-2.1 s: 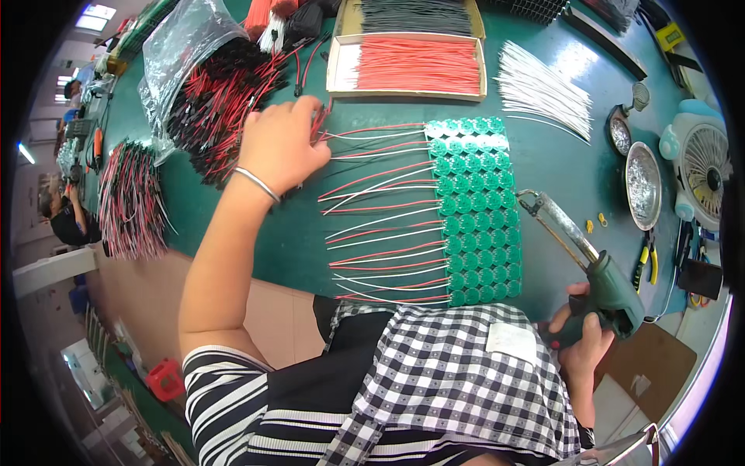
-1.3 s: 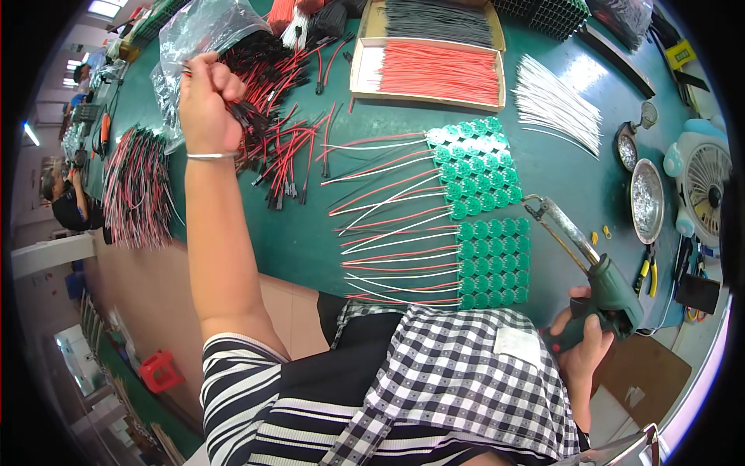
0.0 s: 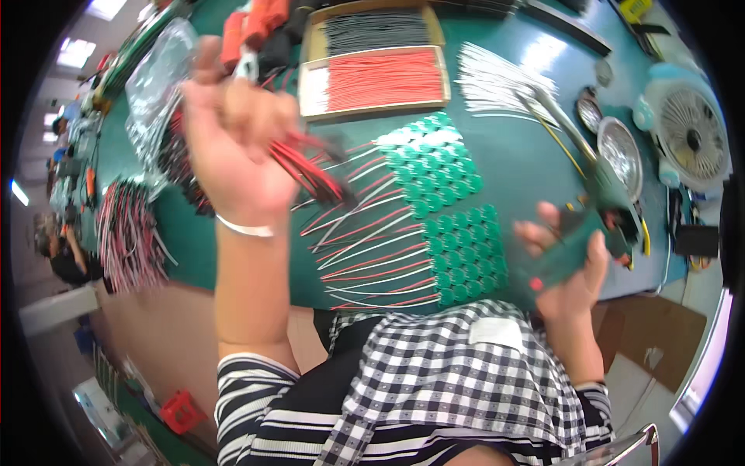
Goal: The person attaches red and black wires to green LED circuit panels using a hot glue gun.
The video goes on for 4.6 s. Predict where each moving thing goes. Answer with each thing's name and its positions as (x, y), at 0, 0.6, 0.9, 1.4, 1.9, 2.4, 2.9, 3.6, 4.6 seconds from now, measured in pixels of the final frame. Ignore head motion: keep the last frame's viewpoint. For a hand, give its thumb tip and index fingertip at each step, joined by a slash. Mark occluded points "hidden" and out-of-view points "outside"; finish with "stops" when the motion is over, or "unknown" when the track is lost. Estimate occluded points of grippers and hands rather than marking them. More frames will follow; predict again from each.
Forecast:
green soldering gun: (605, 192) (513, 169) (513, 165) (558, 187) (611, 203) (561, 232) (573, 234) (561, 221) (633, 222)
green LED circuit panel: (431, 165) (431, 165) (431, 165) (431, 165) (431, 165) (425, 154) (446, 160) (436, 157) (436, 157)
green LED circuit panel: (466, 254) (466, 254) (466, 254) (466, 254) (466, 254) (466, 254) (466, 254) (470, 244) (459, 234)
bunch of red and black wires: (305, 165) (465, 176) (459, 175) (355, 163) (315, 147) (394, 123) (423, 143) (426, 270) (321, 187)
left hand: (157, 87)/(191, 40) (402, 114)/(387, 71) (476, 162)/(406, 112) (350, 126)/(368, 112) (316, 122)/(321, 107) (398, 127)/(392, 109) (423, 149)/(428, 132) (435, 261)/(452, 237) (343, 171)/(341, 141)
right hand: (602, 239)/(570, 205) (453, 228)/(467, 193) (456, 218)/(477, 184) (496, 229)/(516, 187) (574, 236)/(573, 205) (540, 272)/(538, 227) (543, 268)/(535, 235) (533, 257)/(532, 220) (597, 253)/(609, 203)

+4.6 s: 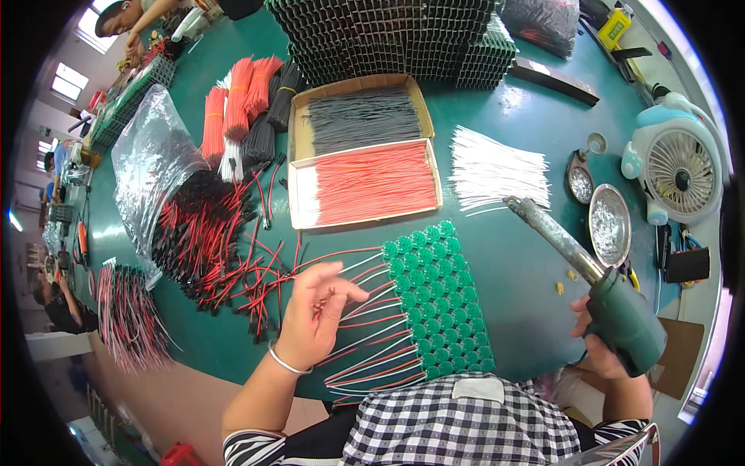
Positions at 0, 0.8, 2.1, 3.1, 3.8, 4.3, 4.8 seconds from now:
green soldering gun: (617, 305) (612, 241) (605, 276) (560, 259) (543, 309) (528, 308) (518, 312)
bunch of red and black wires: (319, 308) (84, 288) (296, 248) (361, 303) (383, 299) (396, 302) hidden
left hand: (338, 290)/(334, 260) (149, 241)/(144, 218) (296, 249)/(316, 225) (344, 283)/(371, 252) (374, 277)/(379, 268) (381, 281)/(388, 269) unknown
right hand: (581, 337)/(594, 292) (586, 293)/(581, 260) (576, 328)/(569, 290) (539, 317)/(522, 257) (518, 342)/(509, 321) (509, 345)/(500, 324) (503, 345)/(494, 325)

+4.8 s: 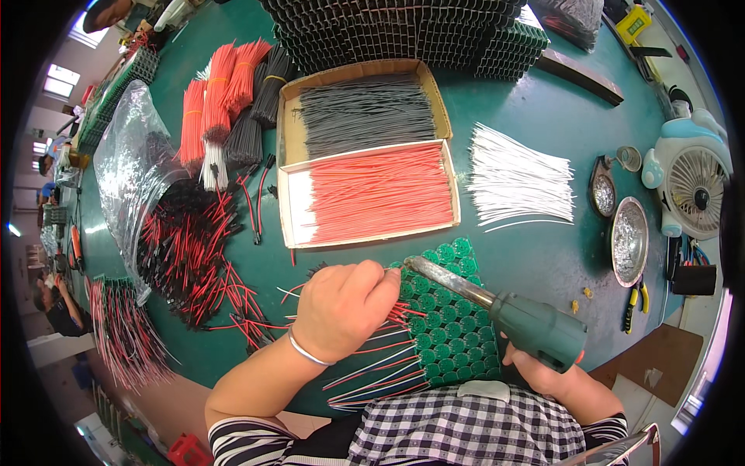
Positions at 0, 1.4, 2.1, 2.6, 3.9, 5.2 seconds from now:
green soldering gun: (526, 323) (534, 325) (526, 326) (541, 328) (540, 330) (526, 342)
bunch of red and black wires: hidden (392, 314) (395, 317) (397, 320) (345, 362) (404, 328)
right hand: (508, 355)/(500, 335) (516, 358)/(508, 337) (506, 359)/(498, 339) (520, 357)/(509, 332) (523, 359)/(511, 327) (509, 370)/(498, 354)

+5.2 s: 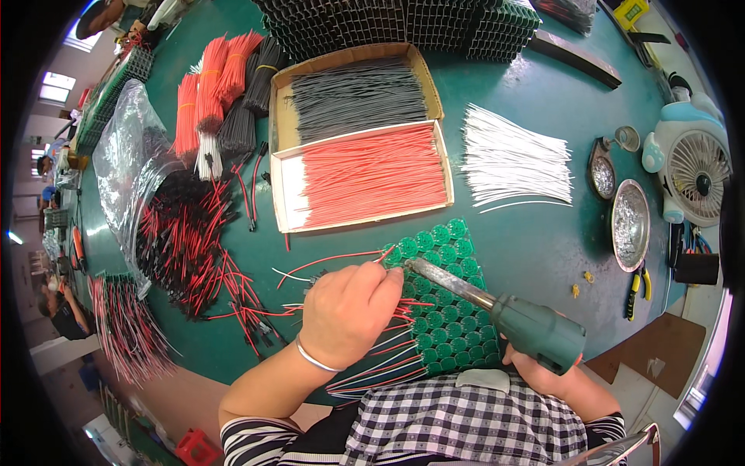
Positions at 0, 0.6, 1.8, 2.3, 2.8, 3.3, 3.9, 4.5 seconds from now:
green soldering gun: (526, 324) (536, 324) (558, 308) (551, 321) (538, 337) stops
bunch of red and black wires: (402, 309) (401, 310) (401, 299) (394, 324) (400, 326) (402, 323) (400, 324) (399, 317)
left hand: (382, 291)/(395, 274) (383, 291)/(394, 274) (383, 292)/(395, 270) (385, 304)/(394, 288) (388, 307)/(402, 288) (389, 308)/(402, 288) (388, 304)/(400, 289) (385, 298)/(392, 292)
right hand: (509, 354)/(497, 336) (511, 355)/(506, 339) (535, 350)/(525, 301) (535, 355)/(517, 320) (519, 360)/(509, 348) stops

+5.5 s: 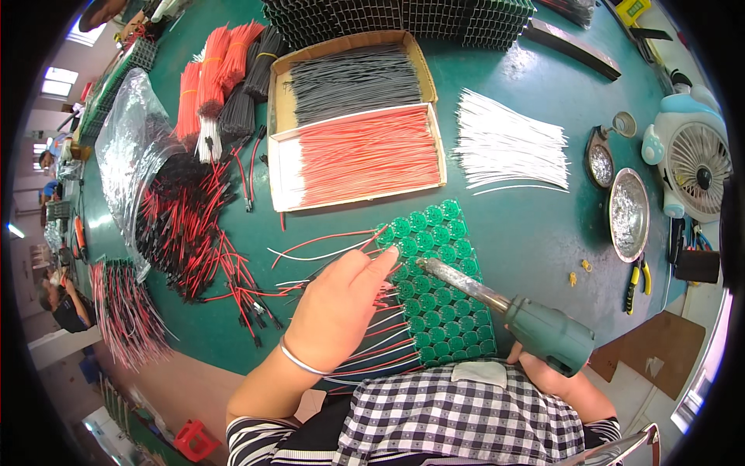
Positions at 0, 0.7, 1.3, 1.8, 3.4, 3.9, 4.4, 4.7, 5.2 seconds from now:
bunch of red and black wires: (383, 294) (393, 340) (396, 323) (399, 324) (401, 318) (400, 314) stops
left hand: (375, 288)/(389, 262) (411, 343)/(428, 312) (381, 313)/(392, 299) (384, 306)/(396, 290) (383, 310)/(400, 290) (381, 307)/(395, 289) (376, 304)/(394, 285) (378, 304)/(396, 284) (384, 305)/(400, 286)
right hand: (514, 358)/(509, 341) (534, 353)/(515, 324) (529, 354)/(513, 324) (515, 363)/(508, 348) (515, 360)/(508, 347) (511, 362)/(506, 347) (513, 359)/(505, 347) (512, 356)/(505, 345) (512, 363)/(506, 345)

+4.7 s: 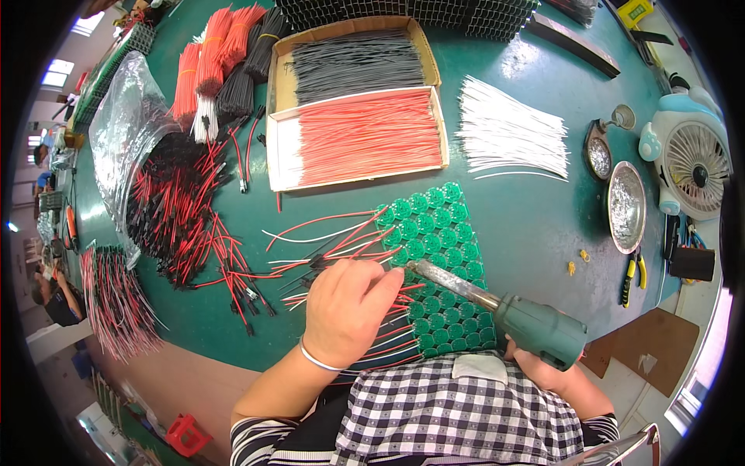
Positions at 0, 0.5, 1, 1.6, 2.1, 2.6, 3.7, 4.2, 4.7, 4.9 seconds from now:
green soldering gun: (529, 322) (534, 325) (527, 327) (545, 326) (553, 327) (582, 287) (579, 279) (556, 322) (541, 332) (537, 343)
bunch of red and black wires: (399, 299) (402, 301) (405, 303) (405, 304) (219, 291) (249, 327) (236, 222) (387, 327) (397, 316) (399, 323)
left hand: (376, 293)/(396, 272) (382, 294)/(400, 275) (383, 293)/(399, 275) (381, 292)/(399, 275) (177, 288)/(198, 269) (267, 316)/(246, 275) (208, 194)/(211, 165) (369, 303)/(387, 281) (389, 295)/(400, 276) (391, 301)/(402, 284)
right hand: (512, 349)/(506, 337) (512, 356)/(506, 337) (508, 356)/(502, 340) (529, 355)/(513, 319) (526, 361)/(519, 318) (556, 326)/(549, 286) (553, 318)/(553, 276) (528, 355)/(521, 321) (514, 353)/(510, 339) (512, 350)/(505, 336)

